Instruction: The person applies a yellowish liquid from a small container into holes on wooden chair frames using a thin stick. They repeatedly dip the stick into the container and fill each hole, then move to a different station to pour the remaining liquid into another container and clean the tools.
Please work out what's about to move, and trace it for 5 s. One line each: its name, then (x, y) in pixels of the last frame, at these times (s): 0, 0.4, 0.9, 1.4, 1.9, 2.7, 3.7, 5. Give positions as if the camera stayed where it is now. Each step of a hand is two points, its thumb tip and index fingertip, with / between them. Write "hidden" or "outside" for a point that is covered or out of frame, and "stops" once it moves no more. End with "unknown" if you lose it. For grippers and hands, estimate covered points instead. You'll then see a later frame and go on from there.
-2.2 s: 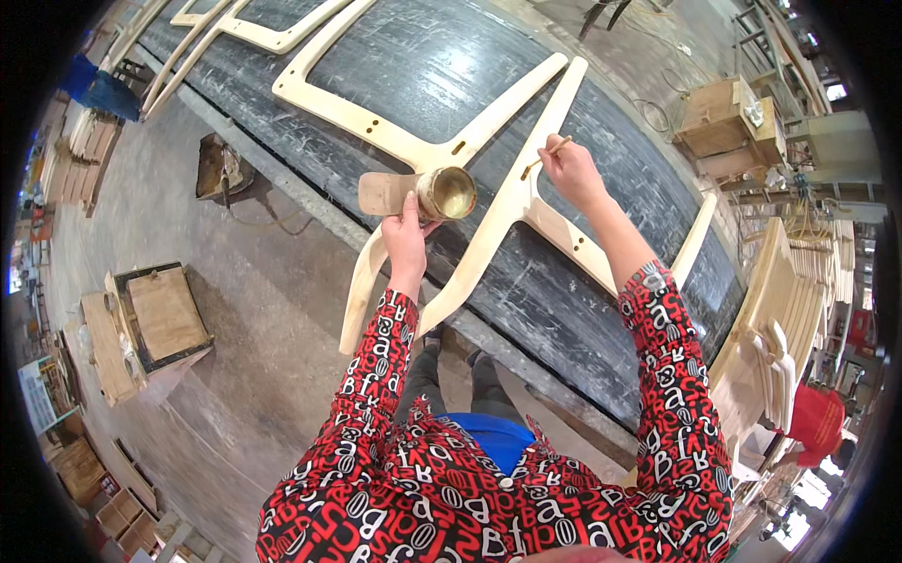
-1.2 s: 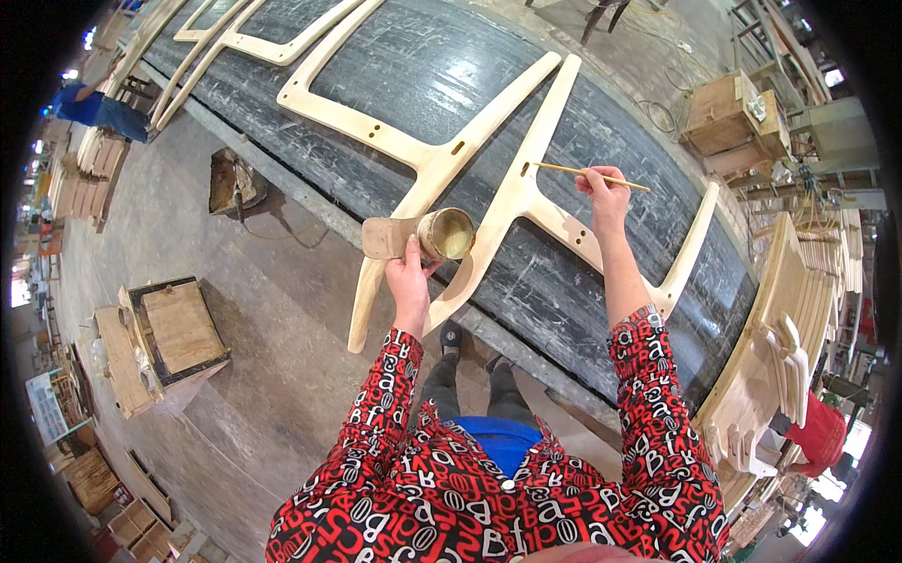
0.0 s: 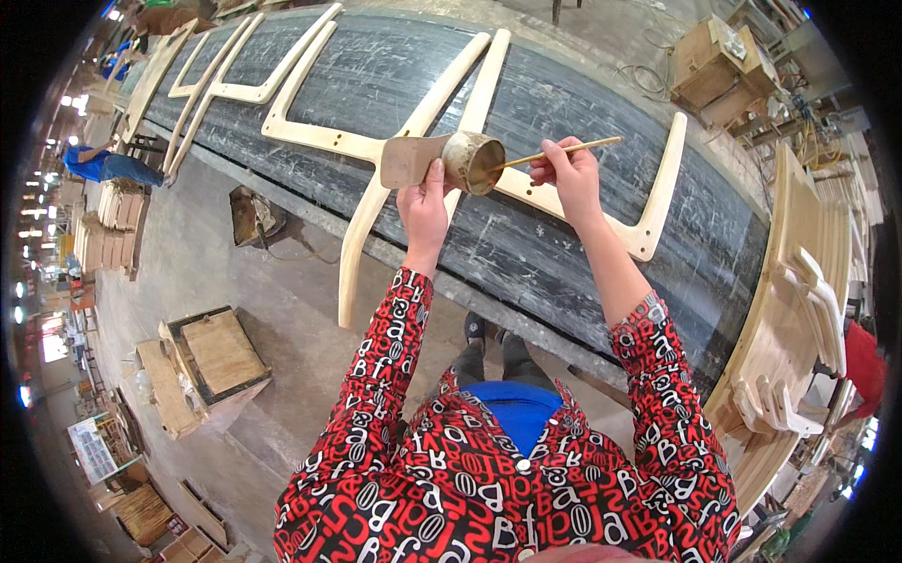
small round glue container with wooden handle: (462, 162) (480, 171) (484, 183) (464, 198) (457, 205) (445, 220) (445, 225) (608, 220)
thin wooden stick: (554, 152) (572, 177) (586, 187) (559, 183) (554, 171) (569, 195) (535, 193) (666, 249)
left hand: (437, 162)/(444, 152) (452, 172)/(460, 167) (463, 180)/(474, 181) (442, 199)/(451, 196) (436, 208)/(444, 204) (425, 225)/(432, 220) (422, 226)/(432, 223) (591, 214)/(595, 211)
right hand: (549, 140)/(551, 155) (577, 171)/(576, 168) (589, 176)/(589, 186) (549, 176)/(557, 184) (544, 168)/(552, 173) (568, 194)/(567, 191) (531, 195)/(528, 196) (678, 245)/(674, 251)

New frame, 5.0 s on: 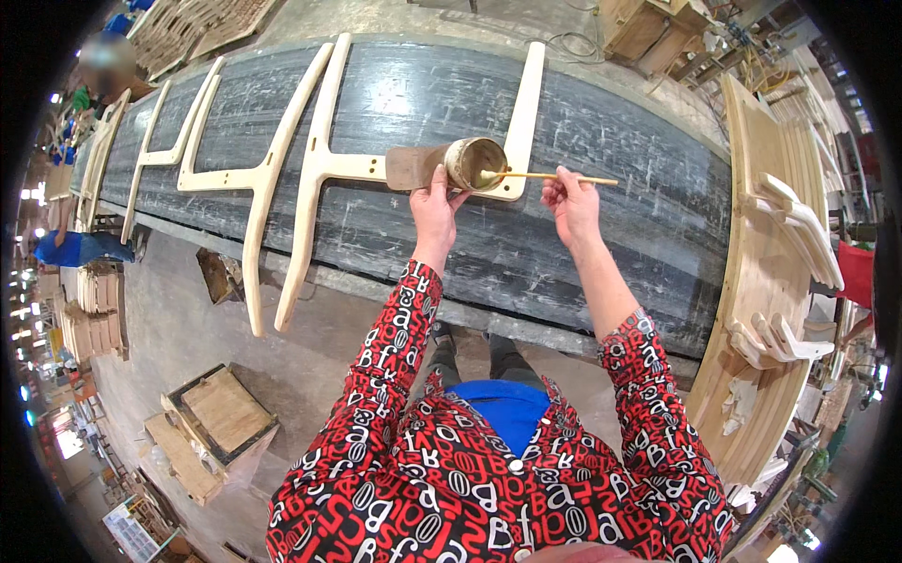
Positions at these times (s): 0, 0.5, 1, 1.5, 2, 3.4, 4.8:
small round glue container with wooden handle: (464, 165) (458, 183) (433, 210) (432, 215) (437, 216) (463, 198) (444, 226)
thin wooden stick: (550, 176) (567, 160) (538, 160) (546, 144) (532, 147) (552, 188) (569, 154)
left hand: (438, 165)/(447, 160) (435, 187)/(444, 182) (411, 219)/(420, 211) (411, 225)/(418, 217) (416, 227)/(423, 219) (440, 204)/(445, 196) (425, 238)/(429, 229)
right hand: (563, 167)/(561, 176) (562, 152)/(565, 161) (528, 162)/(537, 165) (535, 145)/(544, 148) (521, 149)/(532, 150) (565, 180)/(561, 182) (564, 147)/(565, 153)

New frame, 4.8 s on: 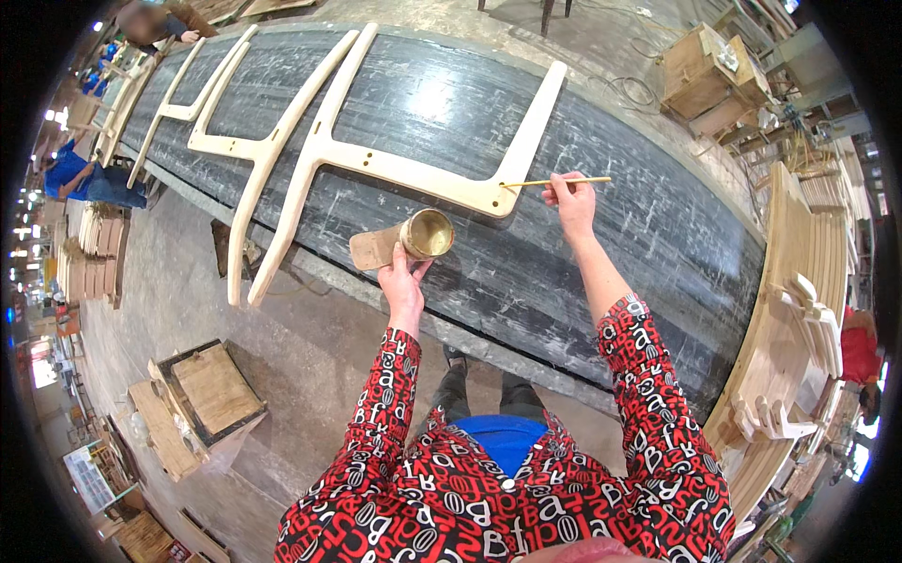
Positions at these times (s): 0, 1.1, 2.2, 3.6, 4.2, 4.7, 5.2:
small round glue container with wooden handle: (419, 236) (411, 260) (345, 467) (494, 439) (617, 446) (662, 452) (564, 479)
thin wooden stick: (557, 182) (552, 211) hidden hidden hidden hidden (677, 519)
pale wooden chair side frame: (819, 310) (819, 310) (819, 310) (819, 310) (822, 384) (807, 450) (677, 373)
left hand: (397, 244)/(404, 237) (392, 266)/(400, 257) (339, 486)/(337, 473) (479, 439)/(486, 433) (614, 448)/(610, 439) (654, 460)/(655, 443) (551, 488)/(552, 472)
right hand: (552, 174)/(552, 181) (562, 205)/(560, 208) (527, 178)/(515, 180) (759, 492)/(760, 490) (818, 363)/(811, 367) (778, 480)/(780, 474) (660, 525)/(667, 512)

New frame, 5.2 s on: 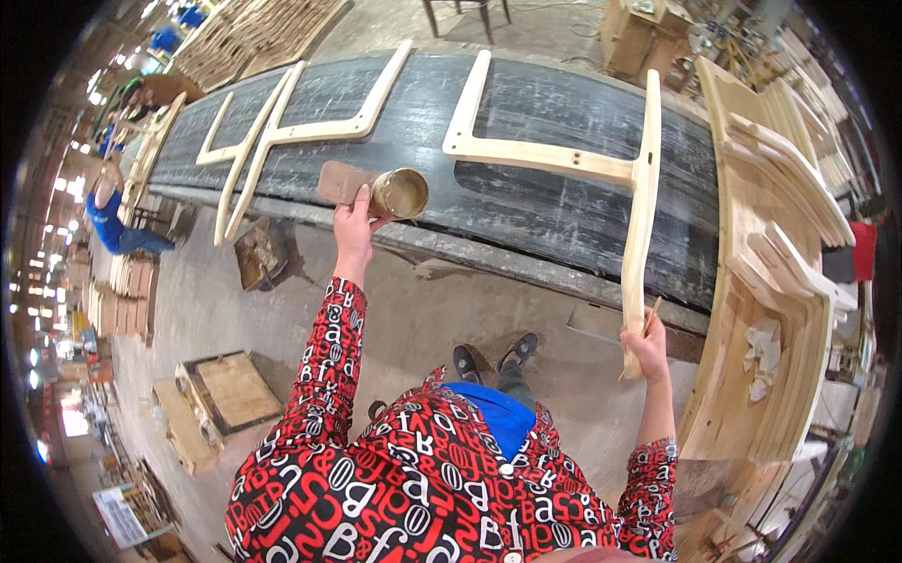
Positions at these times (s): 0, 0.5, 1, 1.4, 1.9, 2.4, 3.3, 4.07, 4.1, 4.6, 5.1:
small round glue container with wooden handle: (389, 193) (404, 169) (377, 164) (385, 170) (411, 166) (395, 169) (393, 188) (379, 211) (380, 211) (374, 202) (410, 169)
thin wooden stick: (651, 318) (555, 172) (453, 150) (455, 155) (475, 152) (465, 165) (461, 144) (452, 134) (453, 133) (443, 149) (470, 149)
pale wooden chair side frame: (552, 156) (514, 183) stops
left hand: (365, 187)/(372, 184) (384, 158)/(385, 156) (356, 157)/(360, 155) (363, 167)/(374, 167) (391, 163)/(403, 162) (372, 167)/(386, 167) (372, 189)/(384, 188) (360, 215)/(368, 213) (360, 215)/(369, 212) (354, 202)/(365, 200) (390, 167)/(397, 168)
right hand: (626, 332)/(630, 312) (566, 157)/(556, 169) (453, 138)/(452, 150) (466, 150)/(463, 148) (484, 141)/(486, 150) (475, 151)/(475, 161) (462, 130)/(469, 142) (445, 130)/(456, 138) (445, 129)/(456, 137) (444, 151)/(442, 154) (465, 145)/(468, 151)

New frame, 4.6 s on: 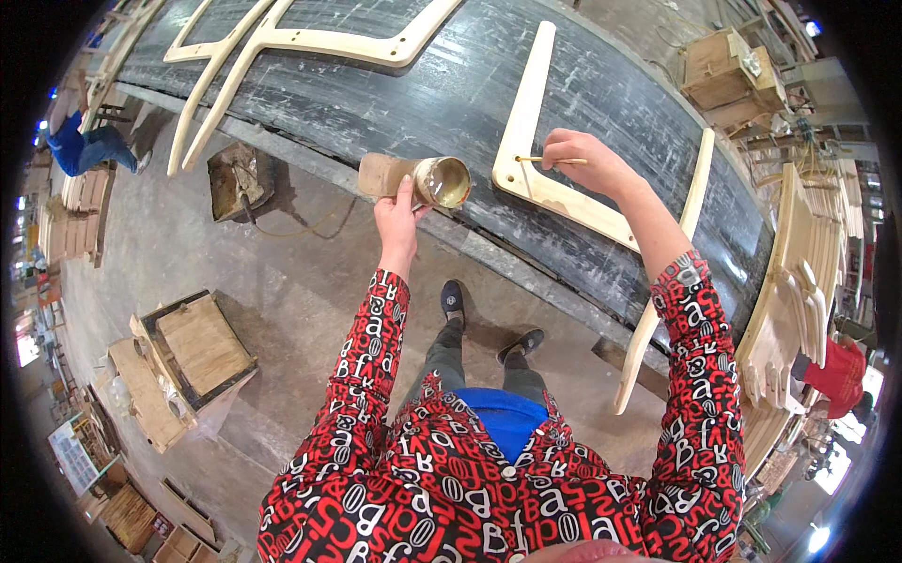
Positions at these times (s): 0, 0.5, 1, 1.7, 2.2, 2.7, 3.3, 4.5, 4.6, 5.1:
small round glue container with wooden handle: (431, 182) (503, 166) (570, 190) (555, 208) (527, 223) (532, 225) (563, 211) (642, 247) (647, 252) (662, 235)
thin wooden stick: (552, 159) (588, 177) (656, 236) (672, 233) (663, 222) (649, 239) (659, 228) (687, 258) (689, 262) (690, 265)
left hand: (406, 177)/(416, 174) (483, 158)/(485, 156) (551, 182)/(552, 175) (537, 204)/(539, 202) (507, 221)/(509, 216) (512, 223)/(512, 215) (549, 206)/(546, 198) (632, 245)/(627, 235) (636, 249)/(632, 237) (653, 227)/(651, 221)
right hand: (553, 162)/(549, 164) (586, 172)/(584, 177) (668, 232)/(664, 232) (676, 226)/(672, 235) (664, 215)/(662, 226) (647, 238)/(645, 239) (657, 226)/(655, 226) (693, 251)/(685, 254) (702, 258)/(693, 259) (702, 262)/(696, 266)

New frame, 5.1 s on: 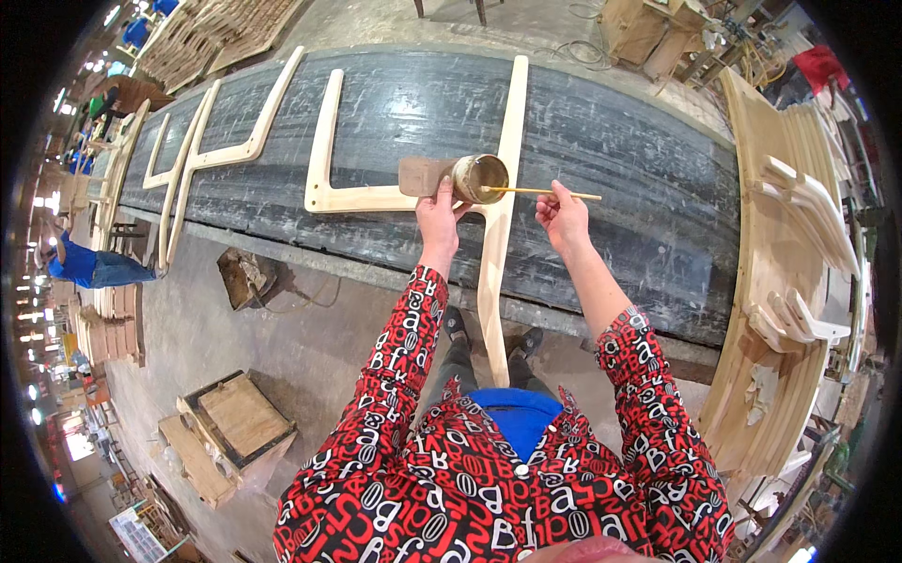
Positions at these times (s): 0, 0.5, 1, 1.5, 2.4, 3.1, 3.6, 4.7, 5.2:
small round glue container with wooden handle: (469, 179) (440, 188) (414, 196) (440, 182) (466, 170) (406, 200) (363, 240) (380, 248) (535, 224)
thin wooden stick: (541, 191) (547, 154) (506, 158) (520, 173) (538, 177) (516, 160) (509, 161) (492, 164) hidden
right hand: (555, 181)/(552, 189) (544, 145)/(549, 157) (497, 164)/(509, 167) (517, 177)/(515, 175) (549, 170)/(547, 176) (509, 162)/(518, 163) (504, 162)/(512, 164) (501, 154)/(500, 162) (828, 267)/(830, 267)

